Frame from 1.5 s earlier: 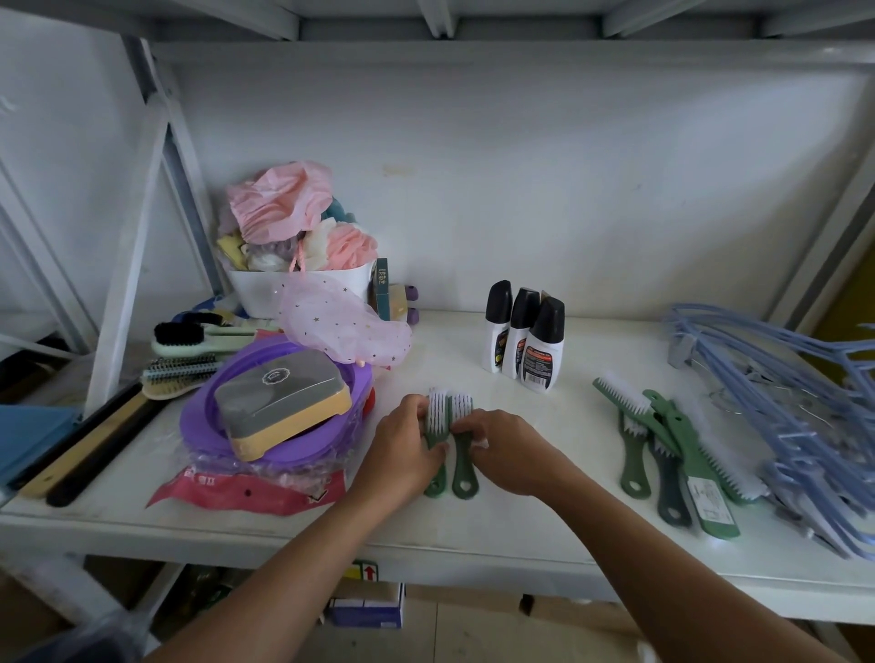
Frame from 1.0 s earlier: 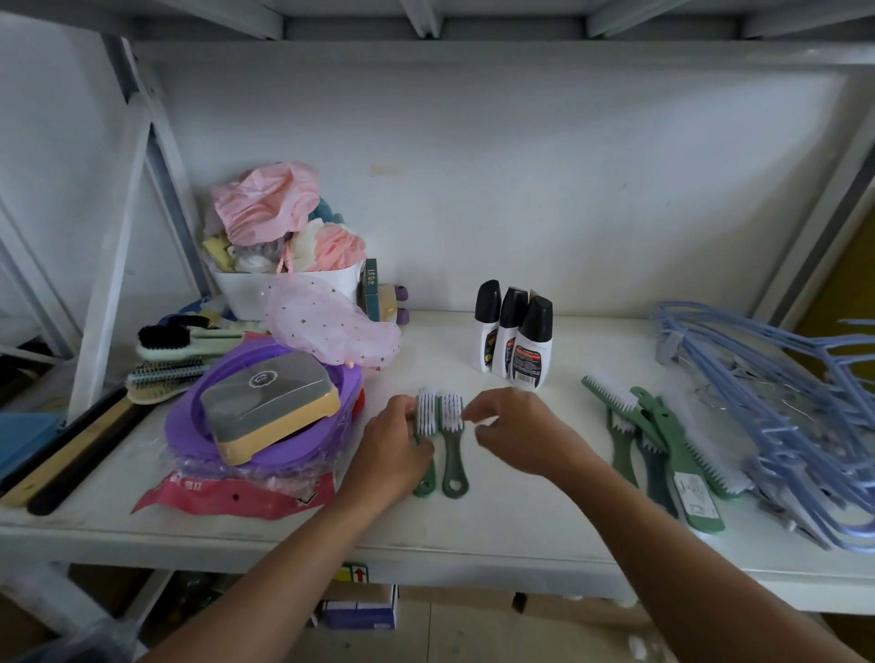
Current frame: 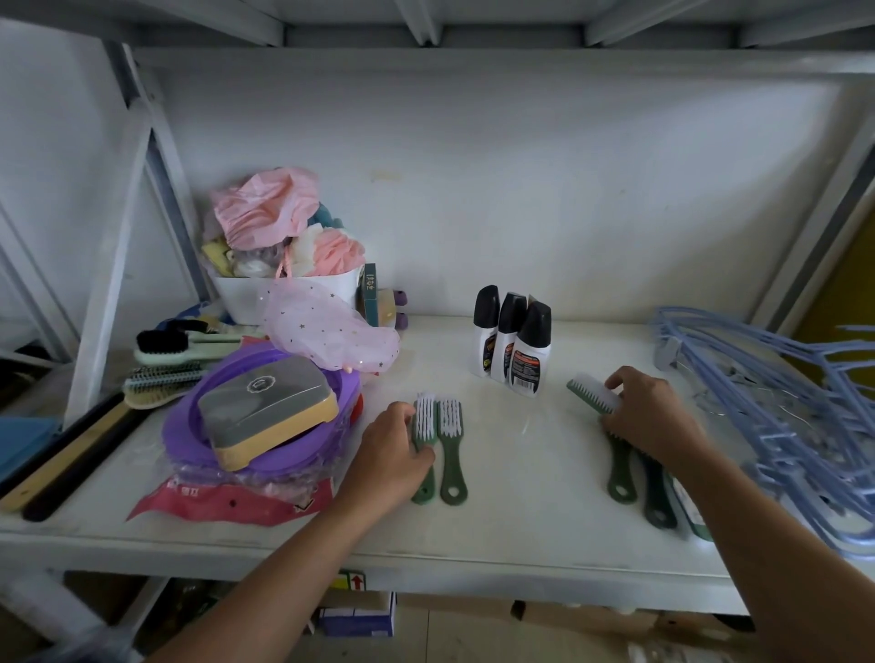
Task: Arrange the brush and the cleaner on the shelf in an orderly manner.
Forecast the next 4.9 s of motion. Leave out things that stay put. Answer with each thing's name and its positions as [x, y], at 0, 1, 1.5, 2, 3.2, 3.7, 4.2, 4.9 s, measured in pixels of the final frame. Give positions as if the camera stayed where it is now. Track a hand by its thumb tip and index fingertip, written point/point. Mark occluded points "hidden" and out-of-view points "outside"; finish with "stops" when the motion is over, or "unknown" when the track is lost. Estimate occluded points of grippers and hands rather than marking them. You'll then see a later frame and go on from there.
green shoe brush: [608, 406] [533, 463] [511, 458] [493, 453] [477, 450] stops
dark green shoe brush: [619, 454] [619, 454] [619, 454] [619, 454] [619, 454] [619, 454] [617, 454] [555, 456]
right hand: [605, 419]/[612, 386] [506, 454]/[520, 399] [499, 442]/[514, 400] [488, 436]/[491, 400] [477, 431]/[480, 398] [478, 434]/[483, 395] [625, 429]/[623, 436] [555, 465]/[549, 442]

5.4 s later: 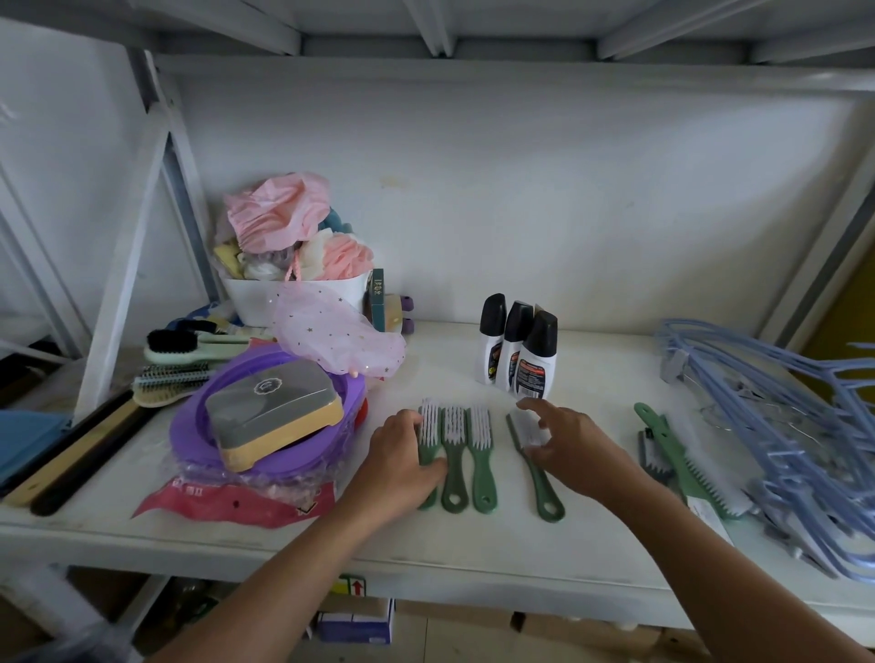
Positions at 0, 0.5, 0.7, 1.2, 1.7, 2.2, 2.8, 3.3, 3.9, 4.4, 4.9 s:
dark green shoe brush: [533, 465] [513, 460] stops
green shoe brush with label: [685, 474] [685, 474] [685, 474] [685, 474] [685, 474] [697, 489] [646, 454] [613, 425] [594, 479] [567, 482] [550, 465]
right hand: [524, 444]/[518, 399] [508, 441]/[502, 405] [509, 439]/[502, 403] [508, 440]/[501, 405] [616, 422]/[613, 415] [662, 439]/[667, 431] [627, 406]/[655, 426] [621, 410]/[640, 407] [578, 515]/[565, 479] [567, 481]/[558, 429] [536, 451]/[532, 405]

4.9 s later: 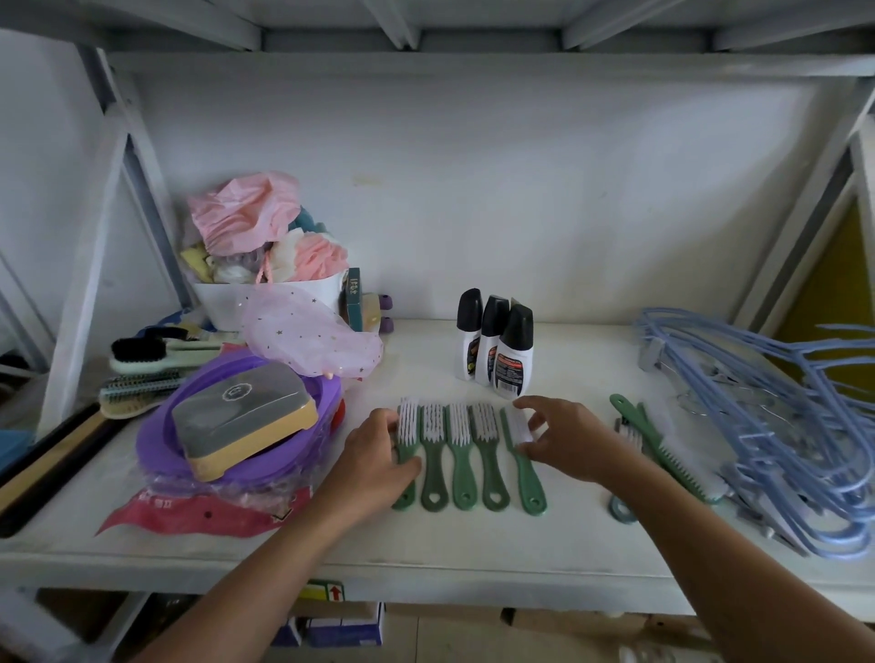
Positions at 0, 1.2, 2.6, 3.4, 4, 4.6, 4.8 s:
blue-gray shoe brush: [623, 465] [623, 465] [623, 465] [631, 468] [608, 467] [571, 460] [554, 458]
right hand: [515, 445]/[511, 399] [509, 440]/[503, 396] [629, 418]/[636, 404] [635, 418]/[643, 417] [607, 440]/[603, 434] [560, 443]/[557, 425] [547, 441]/[546, 422]

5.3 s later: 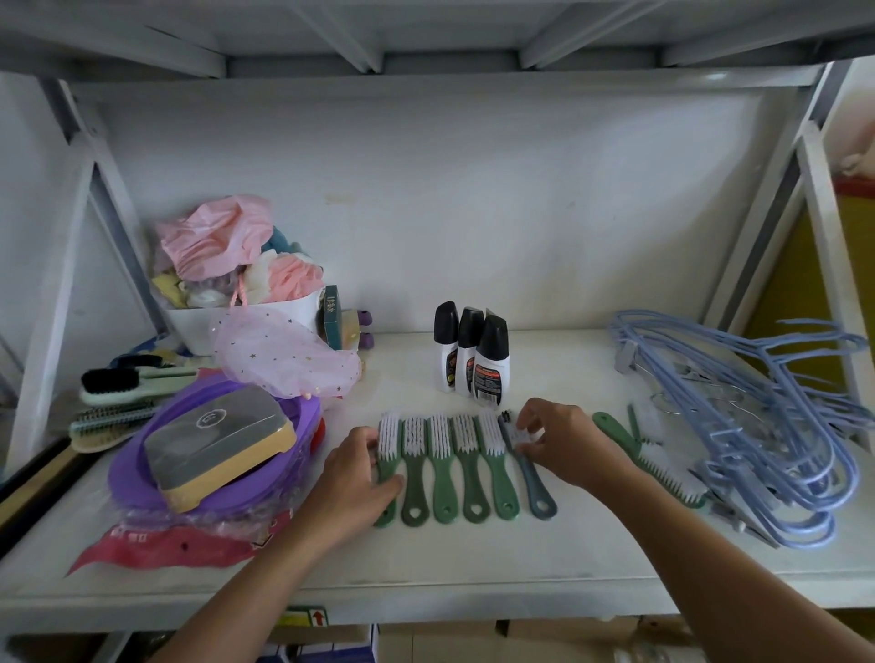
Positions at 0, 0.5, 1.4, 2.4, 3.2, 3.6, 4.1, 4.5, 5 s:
green shoe brush: [645, 459] [645, 459] [645, 459] [619, 442] [598, 392] [582, 428] [576, 461] [573, 460] [561, 460]
right hand: [520, 445]/[522, 428] [519, 447]/[517, 428] [519, 444]/[517, 428] [605, 423]/[616, 413] [619, 365]/[632, 361] [590, 435]/[601, 415] [592, 472]/[600, 435] [557, 454]/[554, 396] [544, 448]/[537, 392]

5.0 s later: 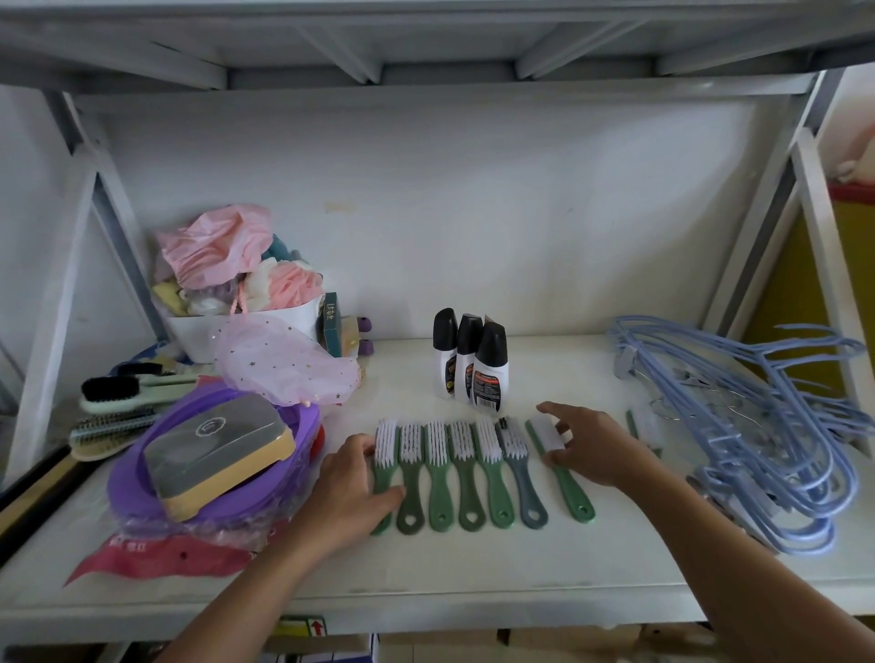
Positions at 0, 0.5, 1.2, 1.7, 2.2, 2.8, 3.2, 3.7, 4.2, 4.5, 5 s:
green shoe brush: [647, 450] [647, 450] [647, 450] [647, 450] [647, 450] [647, 450] [647, 450] [647, 450] [634, 471] [598, 464] [572, 468]
right hand: [543, 454]/[536, 399] [537, 454]/[536, 405] [535, 455]/[531, 411] [535, 455]/[529, 411] [534, 455]/[528, 409] [535, 456]/[528, 410] [535, 456]/[528, 410] [553, 422]/[565, 395] [614, 435]/[616, 408] [592, 436]/[607, 397] [566, 450]/[572, 407]

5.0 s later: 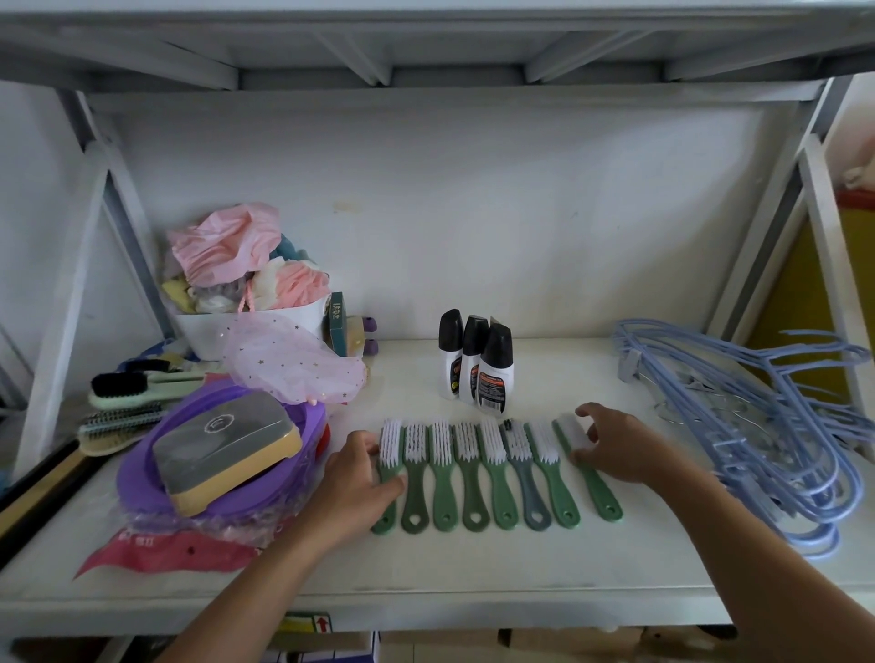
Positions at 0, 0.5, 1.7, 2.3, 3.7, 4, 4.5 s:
green shoe brush: [585, 468] [584, 468] [598, 474] [596, 474] [636, 510] [647, 532] [652, 534]
right hand: [571, 452]/[577, 409] [562, 450]/[551, 395] [578, 446]/[553, 415] [590, 448]/[554, 416] [597, 460]/[561, 426] [599, 462]/[563, 427] [590, 456]/[567, 426]

